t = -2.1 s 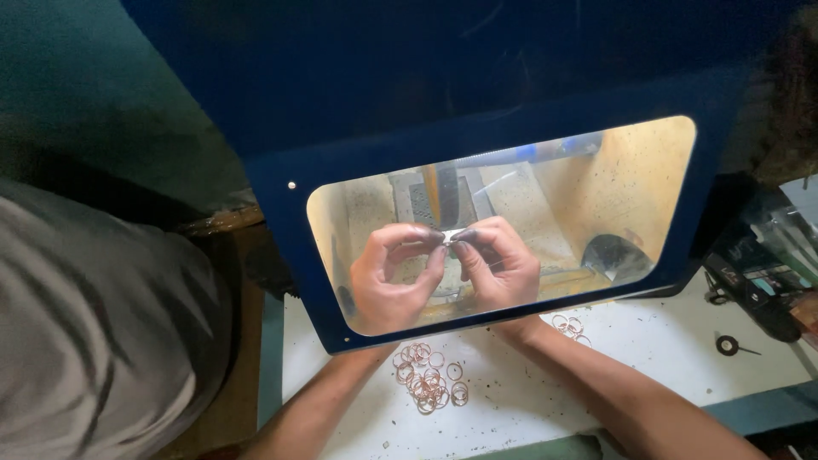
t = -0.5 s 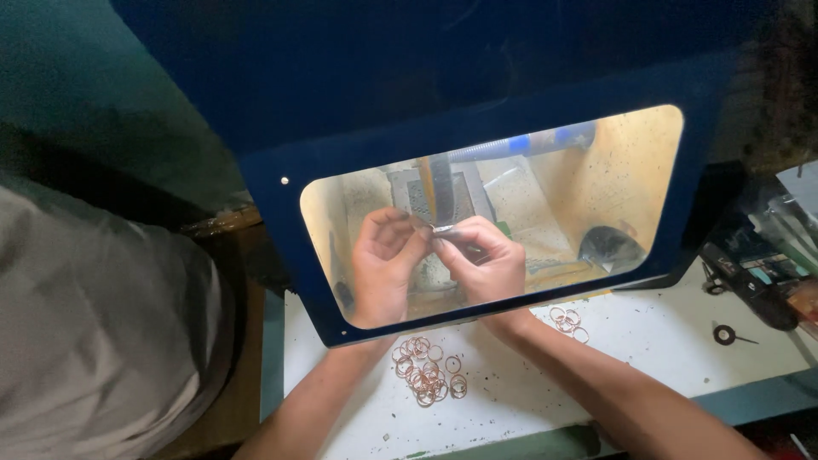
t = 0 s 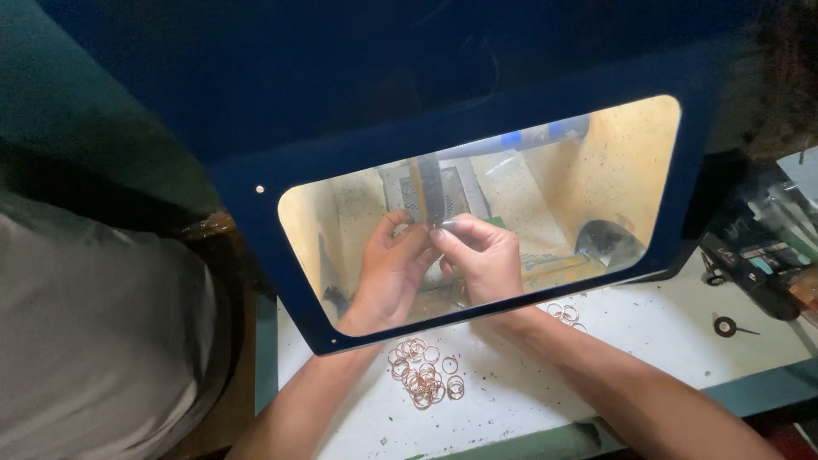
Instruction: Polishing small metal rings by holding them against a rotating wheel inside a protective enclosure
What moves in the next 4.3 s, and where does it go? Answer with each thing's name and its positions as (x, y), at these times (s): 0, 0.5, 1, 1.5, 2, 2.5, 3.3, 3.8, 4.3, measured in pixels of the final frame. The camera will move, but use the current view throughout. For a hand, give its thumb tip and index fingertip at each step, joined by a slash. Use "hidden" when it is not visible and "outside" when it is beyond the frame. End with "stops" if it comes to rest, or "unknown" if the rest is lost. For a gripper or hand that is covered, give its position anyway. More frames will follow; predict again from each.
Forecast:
left hand: (437, 225)/(419, 214) (430, 227)/(414, 220) (433, 237)/(406, 227) (434, 225)/(416, 223) (425, 229)/(413, 225) (432, 235)/(430, 229) (430, 231)/(435, 235) (431, 230)/(438, 234) (421, 230)/(422, 228)
right hand: (431, 232)/(431, 228) (429, 227)/(430, 223) (441, 239)/(436, 242) (431, 238)/(434, 232) (423, 238)/(428, 232) (428, 253)/(432, 245) (425, 231)/(428, 229) (426, 229)/(428, 226) (417, 236)/(421, 232)

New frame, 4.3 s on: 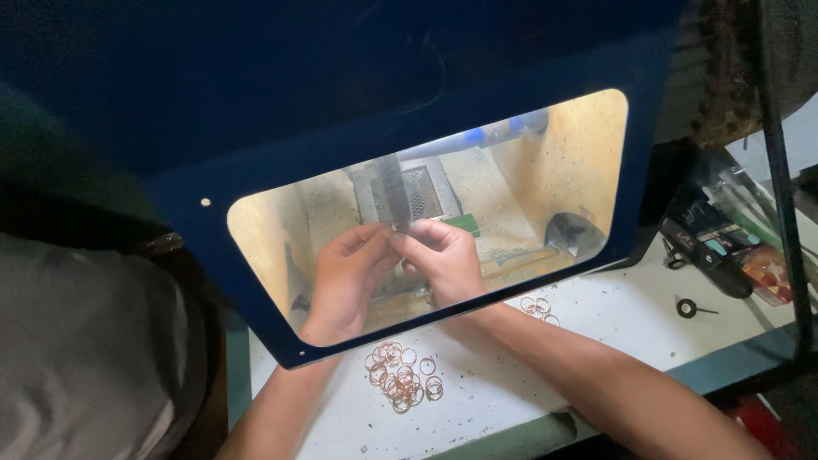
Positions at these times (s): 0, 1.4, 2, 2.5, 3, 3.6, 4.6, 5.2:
left hand: (390, 231)/(391, 229) (393, 228)/(362, 218) (388, 233)/(351, 225) (391, 225)/(366, 229) (394, 224)/(367, 224) (395, 223)/(375, 229) (400, 223)/(379, 227) (400, 226)/(382, 230)
right hand: (385, 237)/(390, 233) (406, 233)/(404, 229) (386, 246)/(394, 244) (395, 240)/(397, 232) (399, 235)/(401, 234) (395, 240)/(396, 231) stops

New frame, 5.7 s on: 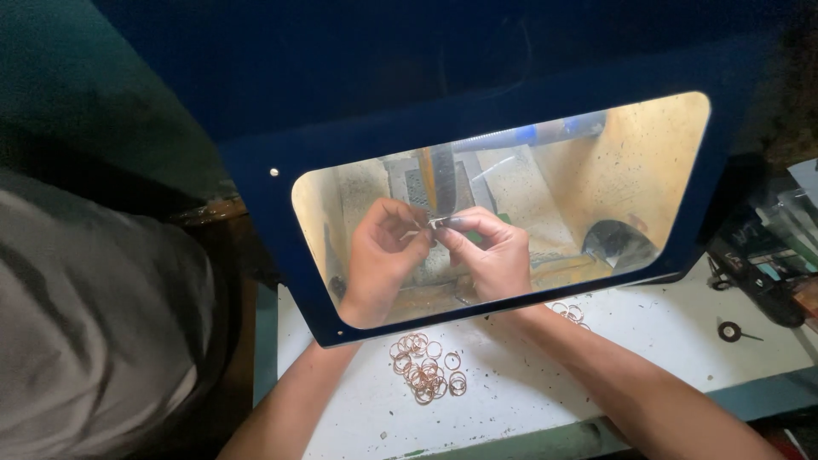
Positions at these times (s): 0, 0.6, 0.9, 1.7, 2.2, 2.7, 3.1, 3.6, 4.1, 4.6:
small copper ring: (432, 226) (438, 220) (437, 220) (447, 246) (512, 366) stops
small copper ring: (452, 362) (452, 362) (452, 362) (452, 362) (452, 362) (452, 362) (455, 360) (437, 269) (435, 238) (438, 220)
left hand: (435, 233)/(412, 221) (435, 226)/(419, 212) (435, 224)/(419, 211) (435, 248)/(415, 227) (409, 227)/(414, 227) (412, 224)/(418, 230) (412, 225)/(418, 231) (414, 230)/(414, 232) (430, 244)/(423, 229) (435, 221)/(421, 212)
right hand: (437, 231)/(438, 226) (437, 220)/(429, 221) (436, 218)/(428, 220) (455, 253)/(448, 243) (475, 315)/(466, 310) (462, 364)/(458, 354) (459, 366)/(454, 353) (440, 270)/(436, 258) (437, 244)/(444, 226) (442, 223)/(438, 220)

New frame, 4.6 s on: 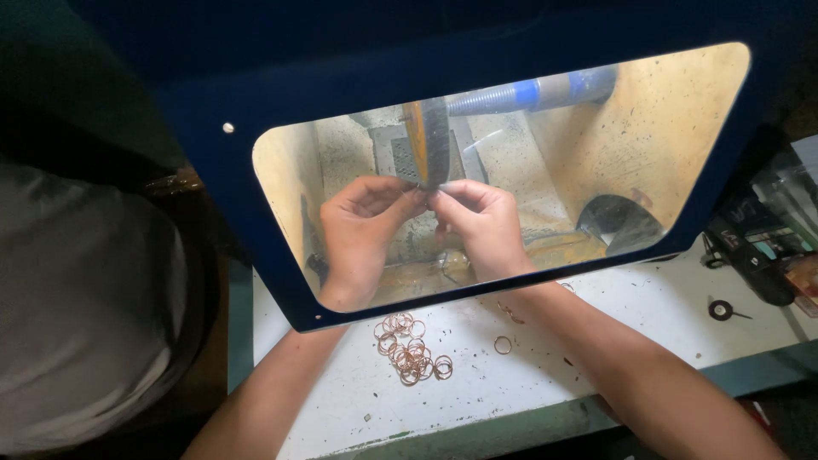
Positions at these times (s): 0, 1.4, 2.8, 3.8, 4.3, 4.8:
right hand: (432, 196)/(428, 192) (429, 194)/(426, 197) (413, 212)/(424, 204) (426, 193)/(424, 195) (425, 189)/(426, 195) (417, 201)/(417, 202)

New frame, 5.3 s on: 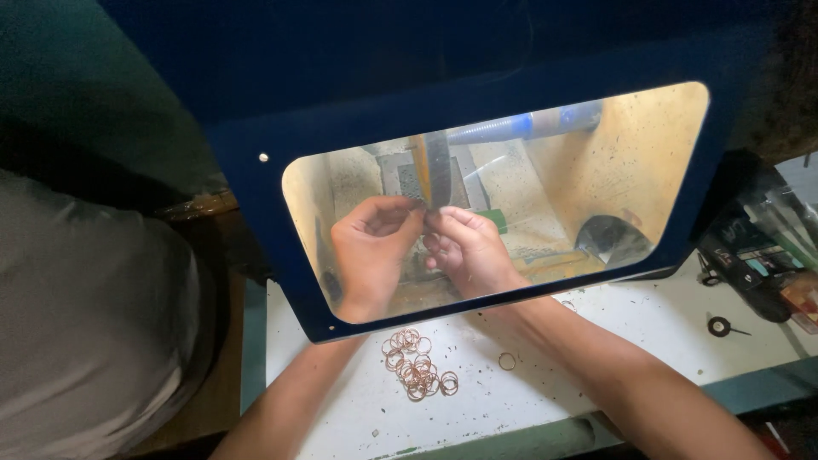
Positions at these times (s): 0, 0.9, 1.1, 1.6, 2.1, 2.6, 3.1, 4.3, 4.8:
left hand: (422, 212)/(413, 201) (423, 212)/(412, 204) (422, 211)/(409, 205) (424, 215)/(412, 208) (425, 211)/(415, 207) (436, 225)/(417, 215) (427, 216)/(408, 206) (434, 226)/(413, 218) (418, 213)/(402, 204)
right hand: (425, 213)/(426, 217) (424, 218)/(426, 219) (417, 214)/(421, 217) (421, 230)/(428, 224) (421, 218)/(427, 218) (430, 228)/(436, 222) (436, 218)/(437, 216) (437, 225)/(440, 217) (425, 215)/(425, 216)

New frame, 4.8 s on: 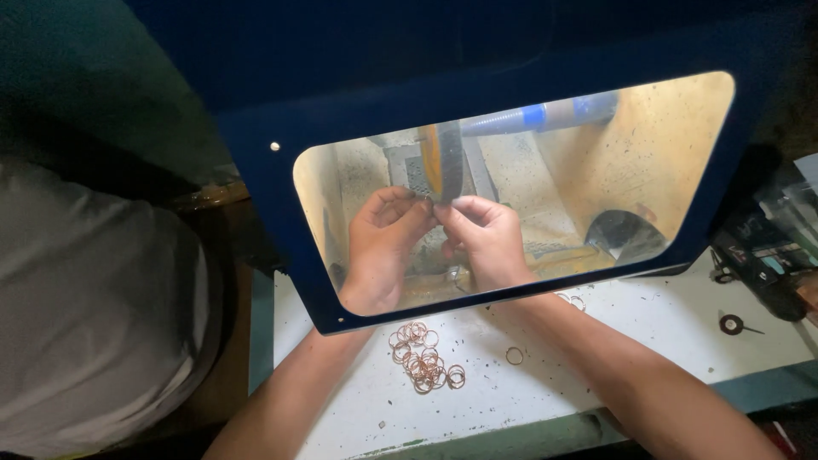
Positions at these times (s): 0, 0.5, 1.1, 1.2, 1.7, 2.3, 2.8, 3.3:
small copper ring: (436, 207) (433, 220) (404, 210) (404, 209) (405, 212) (408, 214) (412, 213) (432, 211)
left hand: (428, 205)/(412, 195) (428, 220)/(417, 194) (407, 221)/(400, 201) (405, 220)/(399, 201) (403, 220)/(401, 202) (408, 219)/(405, 204) (413, 219)/(408, 203) (429, 213)/(423, 204)
right hand: (434, 207)/(434, 208) (440, 217)/(437, 224) (468, 239)/(465, 214) (474, 238)/(468, 213) (448, 241)/(453, 212) (445, 240)/(462, 225) (477, 227)/(478, 204) (441, 224)/(432, 210)

